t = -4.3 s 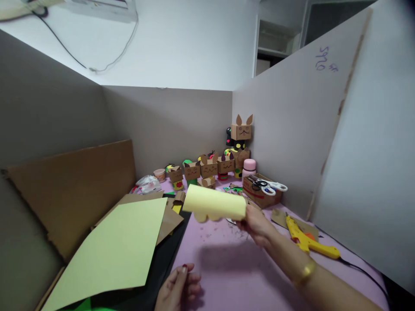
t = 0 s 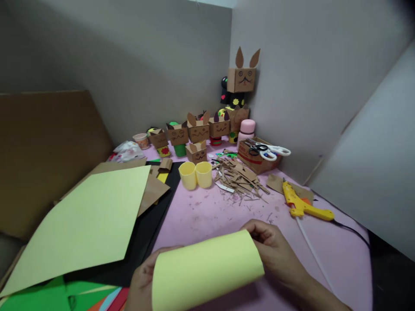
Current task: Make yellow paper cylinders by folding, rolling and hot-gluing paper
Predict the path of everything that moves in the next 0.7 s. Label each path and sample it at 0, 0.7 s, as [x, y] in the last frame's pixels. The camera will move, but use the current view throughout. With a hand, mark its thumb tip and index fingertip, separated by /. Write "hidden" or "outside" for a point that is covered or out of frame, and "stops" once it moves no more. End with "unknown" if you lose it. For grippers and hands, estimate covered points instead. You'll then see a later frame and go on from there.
left hand: [182, 260]/[180, 256] [189, 275]/[186, 275]
right hand: [237, 243]/[241, 242] [230, 258]/[234, 247]

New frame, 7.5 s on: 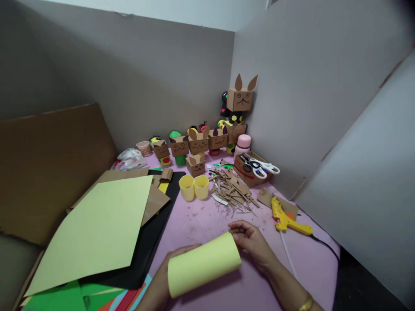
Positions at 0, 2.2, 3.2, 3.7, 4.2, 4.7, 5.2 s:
small yellow paper sheet: [204, 263] hidden [208, 250] [205, 262] [216, 241] [213, 236] [208, 252]

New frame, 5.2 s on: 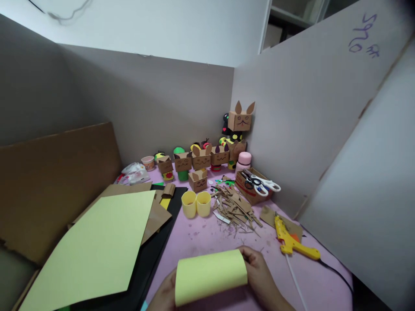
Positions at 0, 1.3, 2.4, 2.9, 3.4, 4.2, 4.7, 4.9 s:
small yellow paper sheet: [211, 276] [206, 285] [206, 287] [205, 286] [211, 295] [217, 301] [218, 282] [217, 289]
left hand: [197, 272]/[201, 259] [194, 276]/[197, 270] [187, 277]/[192, 268] [190, 277]/[196, 266] [199, 293]/[201, 276] outside [169, 308]/[177, 293] outside/[186, 296]
right hand: [231, 257]/[230, 262] [226, 270]/[230, 269] [233, 255]/[228, 255] [231, 262]/[230, 252] [230, 268]/[230, 264] [240, 259]/[239, 276] [246, 266]/[241, 272] [244, 272]/[238, 277]

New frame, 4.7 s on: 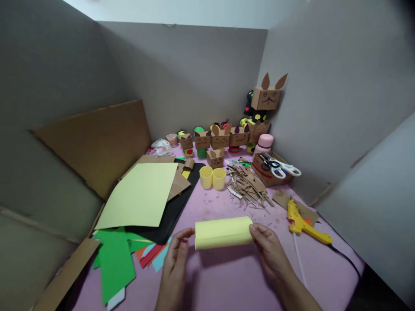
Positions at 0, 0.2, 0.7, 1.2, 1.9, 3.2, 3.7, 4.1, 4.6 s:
small yellow paper sheet: [224, 232] [222, 237] [217, 234] [215, 236] [214, 237] [217, 235] [217, 233] [223, 235] [232, 223]
left hand: [186, 238]/[192, 233] [193, 242]/[198, 236] [194, 236]/[198, 236] [199, 238]/[202, 234] [200, 241]/[201, 234] [197, 240]/[196, 233] [199, 246]/[192, 226] [207, 255]/[213, 246] [240, 251]/[260, 243]
right hand: [249, 227]/[244, 231] [246, 231]/[241, 234] [243, 230]/[236, 236] [242, 233]/[237, 242] [242, 232]/[236, 228] [242, 232]/[238, 229] [242, 231]/[240, 230] [243, 235]/[241, 229] [244, 234]/[239, 233]

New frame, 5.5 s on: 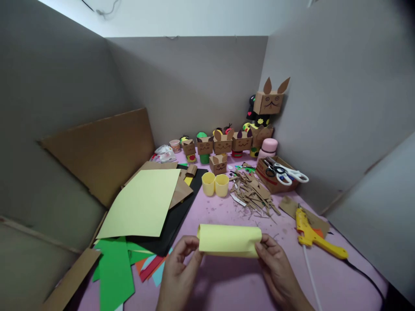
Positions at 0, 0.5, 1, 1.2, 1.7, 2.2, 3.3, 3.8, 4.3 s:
left hand: [205, 246]/[203, 246] [205, 242]/[202, 247] [207, 238]/[195, 224] [205, 237]/[196, 229] [208, 243]/[202, 232] [211, 250]/[206, 238] [199, 241]/[204, 237] [216, 255]/[221, 250] [215, 253]/[219, 251]
right hand: [255, 244]/[252, 240] [253, 243]/[250, 240] [253, 241]/[250, 241] [253, 240]/[249, 241] [255, 259]/[250, 239] [255, 244]/[249, 238] [252, 239]/[249, 248] [250, 237]/[249, 248] [247, 237]/[245, 239]

